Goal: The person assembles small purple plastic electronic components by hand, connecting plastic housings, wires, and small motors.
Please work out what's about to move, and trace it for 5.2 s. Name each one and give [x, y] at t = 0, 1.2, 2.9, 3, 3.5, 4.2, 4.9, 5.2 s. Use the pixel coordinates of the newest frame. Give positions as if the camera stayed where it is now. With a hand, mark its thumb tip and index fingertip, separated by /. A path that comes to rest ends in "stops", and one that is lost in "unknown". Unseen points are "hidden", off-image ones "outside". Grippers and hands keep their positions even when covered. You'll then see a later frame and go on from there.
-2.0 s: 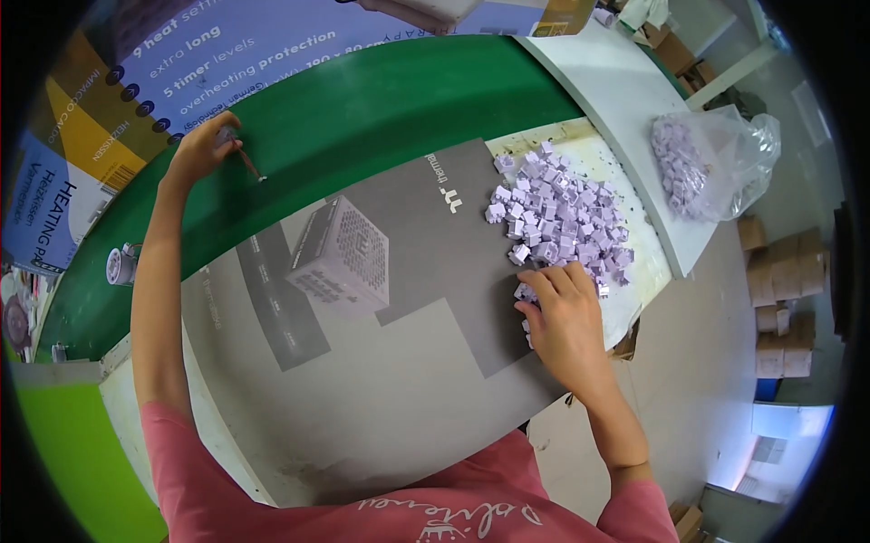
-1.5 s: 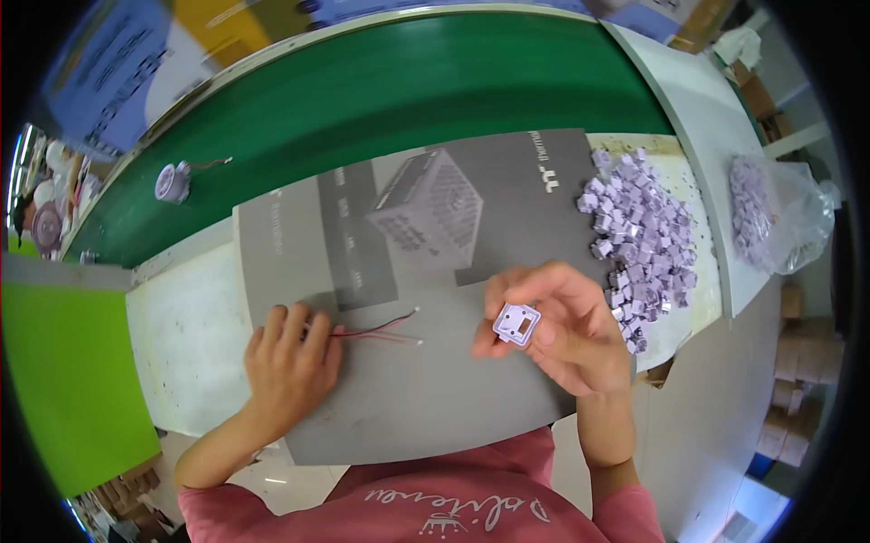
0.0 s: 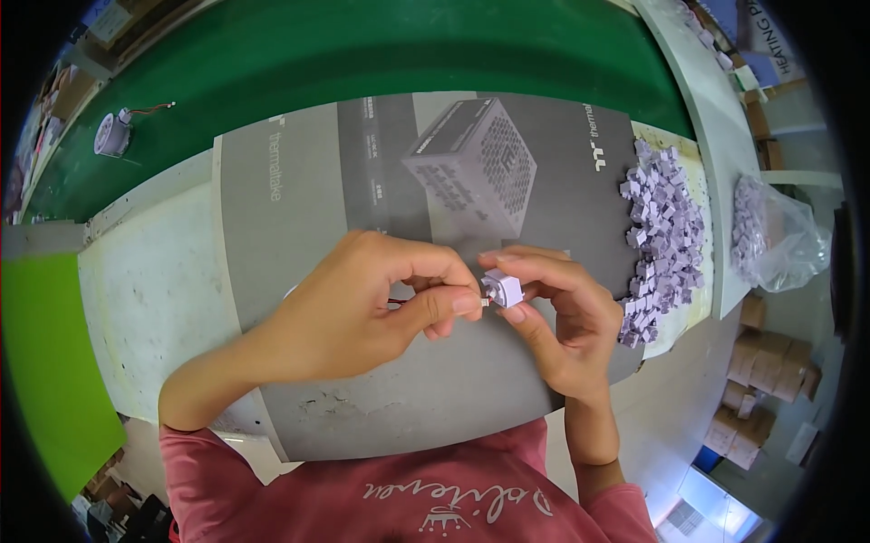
round purple motor housing with wires: [290, 293] [287, 299] [432, 293] [443, 299] [457, 330] [461, 321] [127, 111] [131, 120]
small square purple plastic cap: [503, 289] [492, 304] [503, 291] [526, 290] [546, 321] [550, 305] [146, 91] [147, 102]
left hand: [466, 297]/[462, 313] [462, 305]/[455, 305] [407, 362]/[461, 245] [421, 372]/[473, 242] [437, 386]/[498, 257] [427, 333]/[513, 242] [148, 130]/[150, 80] [156, 138]/[150, 75]
right hand: [502, 305]/[501, 260] [497, 309]/[486, 271] [500, 298]/[506, 254] [514, 304]/[522, 254] [521, 330]/[541, 282] [533, 307]/[559, 249] [602, 297]/[633, 251] [584, 284]/[611, 239]

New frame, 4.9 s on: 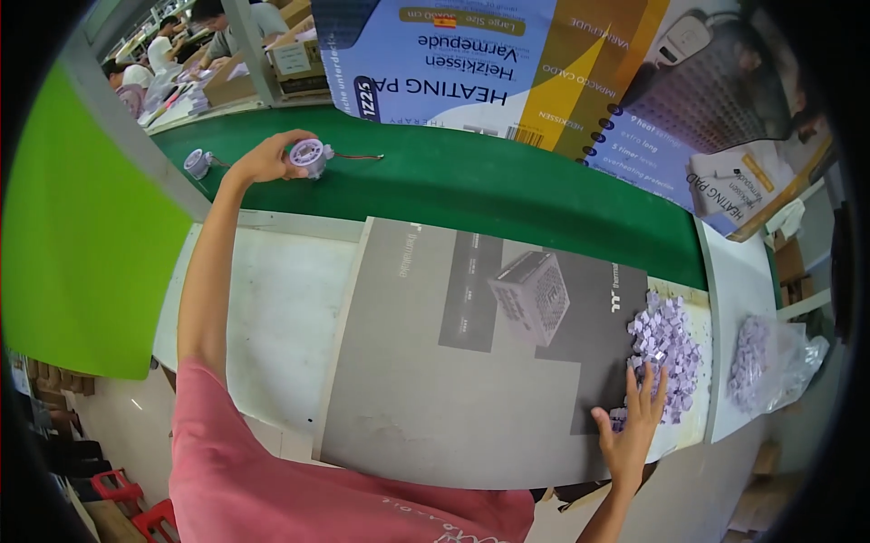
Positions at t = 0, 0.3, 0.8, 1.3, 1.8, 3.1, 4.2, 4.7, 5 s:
round purple motor housing with wires: [307, 156] [302, 164] [208, 166] stops
small square purple plastic cap: [328, 152] [321, 159] [221, 161] stops
left hand: [302, 175]/[315, 138] [302, 184]/[312, 132] [510, 347]/[530, 319] [535, 380]/[557, 353] [532, 380]/[554, 354] [527, 371]/[551, 347] [502, 342]/[511, 309] [521, 343]/[519, 326] [524, 353]/[528, 329]
right hand: [602, 407]/[632, 372] [591, 398]/[617, 364] [599, 403]/[602, 385] [603, 397]/[621, 376] [601, 412]/[616, 374] [586, 389]/[613, 364] [514, 253]/[512, 233] [531, 254]/[523, 241] [537, 255]/[527, 243]

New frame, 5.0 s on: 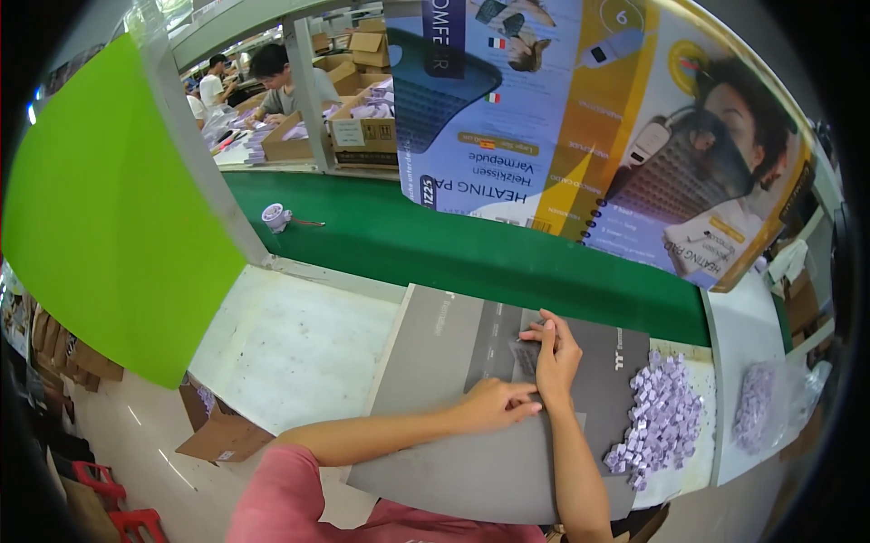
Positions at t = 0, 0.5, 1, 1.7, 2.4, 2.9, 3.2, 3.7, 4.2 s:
left hand: [535, 405]/[541, 386] [526, 427]/[552, 398] [528, 420]/[550, 363] [539, 422]/[539, 350] [528, 427]/[545, 386] [530, 443]/[570, 417] [525, 436]/[569, 416] stops
right hand: [549, 321]/[542, 312] [570, 320]/[578, 301] [566, 320]/[576, 300] [582, 323]/[591, 302] [563, 320]/[563, 304] [546, 332]/[545, 319] [539, 335]/[546, 314] [545, 334]/[557, 315] [549, 330]/[568, 310]

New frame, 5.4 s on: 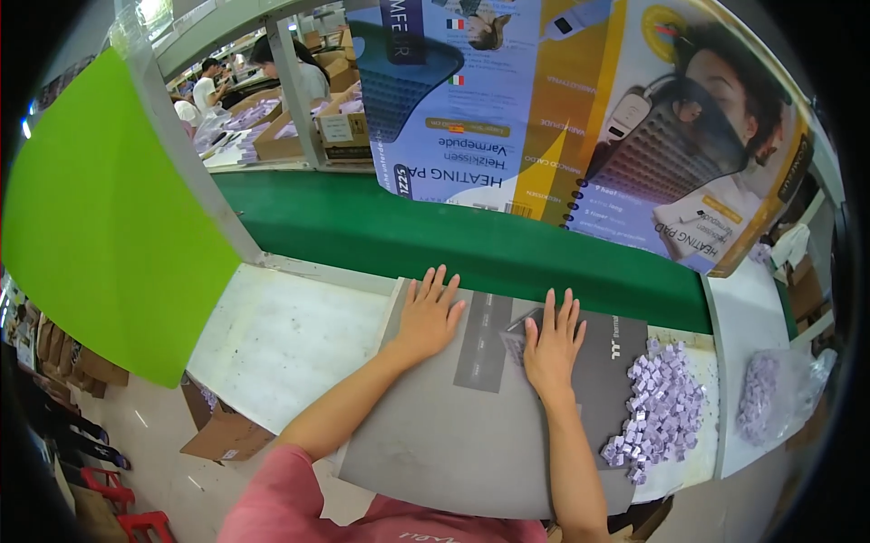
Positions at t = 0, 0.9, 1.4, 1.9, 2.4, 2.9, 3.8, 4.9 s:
left hand: [460, 307]/[453, 274] [489, 335]/[498, 301] [495, 344]/[505, 313] [481, 338]/[491, 304] [508, 398]/[543, 386] [513, 393]/[542, 364] [490, 365]/[493, 363] [501, 370]/[508, 365]

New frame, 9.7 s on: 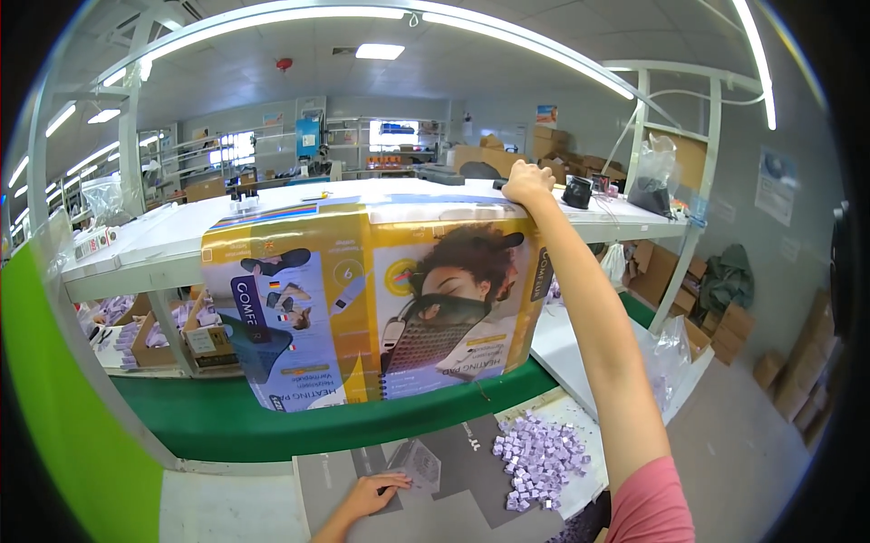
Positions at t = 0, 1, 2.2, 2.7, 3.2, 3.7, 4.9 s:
small square purple plastic cap: hidden hidden hidden [490, 522] [433, 462] [422, 458] [409, 472]
left hand: [396, 488]/[407, 484] [378, 418]/[374, 412] [360, 519]/[340, 494] [392, 509]/[391, 507] [409, 493]/[417, 496] [399, 470]/[406, 481] [401, 472]/[406, 489]
right hand: [507, 189]/[519, 174] [534, 255]/[537, 227] [510, 514]/[490, 505] [489, 525]/[482, 519] [439, 455]/[435, 455] [428, 453]/[420, 449] [410, 482]/[405, 465]

